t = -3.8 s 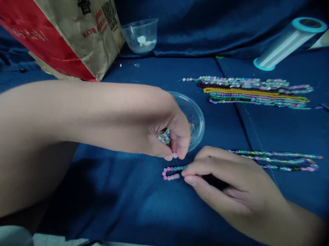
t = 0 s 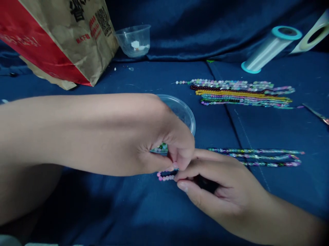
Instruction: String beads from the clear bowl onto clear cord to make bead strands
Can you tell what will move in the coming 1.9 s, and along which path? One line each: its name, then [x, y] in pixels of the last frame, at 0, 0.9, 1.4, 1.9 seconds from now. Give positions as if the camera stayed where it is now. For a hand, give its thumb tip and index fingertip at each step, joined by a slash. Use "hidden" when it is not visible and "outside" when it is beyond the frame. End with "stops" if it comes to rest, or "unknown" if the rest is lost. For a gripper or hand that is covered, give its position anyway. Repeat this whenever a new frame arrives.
long bead strand with pink and teal end: [171, 175] [177, 168] stops
small pale pink bead: [175, 165] [176, 157] [176, 158] [178, 162]
left hand: [170, 153]/[181, 172] [171, 155]/[179, 162] [169, 155]/[181, 164] [172, 161]/[185, 176]
right hand: [180, 181]/[175, 185] [184, 176]/[180, 188] stops

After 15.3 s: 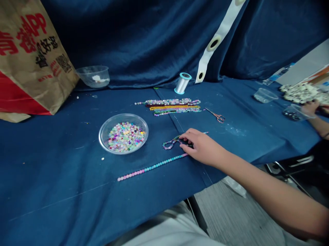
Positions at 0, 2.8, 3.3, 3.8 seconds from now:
long bead strand with pink and teal end: [172, 159] [184, 155] [182, 156] [180, 155]
right hand: [179, 147]/[178, 141] [148, 179]/[148, 174] [189, 154]/[188, 148] [205, 146]/[205, 142]

